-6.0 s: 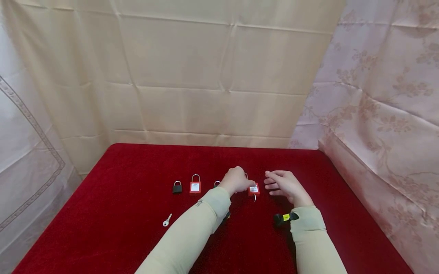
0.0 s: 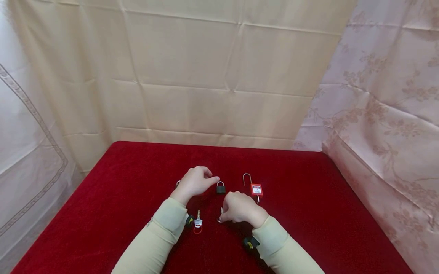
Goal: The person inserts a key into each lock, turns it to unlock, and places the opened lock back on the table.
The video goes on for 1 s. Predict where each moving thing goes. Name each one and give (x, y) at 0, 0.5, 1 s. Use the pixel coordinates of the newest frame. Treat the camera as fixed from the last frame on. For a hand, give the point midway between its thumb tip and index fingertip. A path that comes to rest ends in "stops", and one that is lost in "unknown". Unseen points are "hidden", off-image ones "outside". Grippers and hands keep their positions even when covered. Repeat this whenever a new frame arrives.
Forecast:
silver key with ring: (222, 215) (222, 213) (232, 189)
right hand: (223, 219) (225, 215) (233, 192)

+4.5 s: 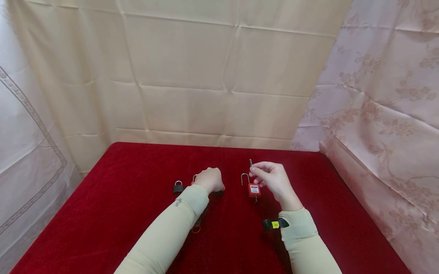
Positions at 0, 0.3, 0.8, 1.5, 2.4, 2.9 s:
small black padlock: (219, 191) (220, 191) (220, 191) (220, 189) (222, 175) (221, 167)
left hand: (220, 188) (221, 189) (222, 190) (222, 190) (222, 178) (223, 168)

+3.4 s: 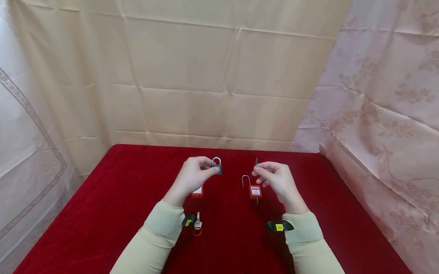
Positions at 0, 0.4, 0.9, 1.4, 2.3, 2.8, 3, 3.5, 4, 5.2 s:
silver key with ring: (256, 166) (256, 166) (245, 171) (229, 179) (218, 189) (221, 186) stops
right hand: (255, 169) (256, 168) (244, 174) (228, 183) (218, 194) (220, 191) (221, 191) (221, 191) (221, 191) (224, 187)

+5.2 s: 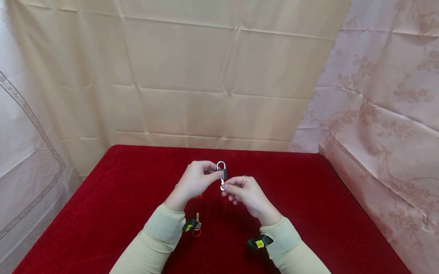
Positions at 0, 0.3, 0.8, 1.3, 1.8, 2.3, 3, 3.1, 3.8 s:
silver key with ring: (223, 184) (224, 183) (226, 182) (228, 180) stops
right hand: (223, 188) (225, 186) (226, 184) (227, 180) (231, 176) (228, 181) (228, 181) stops

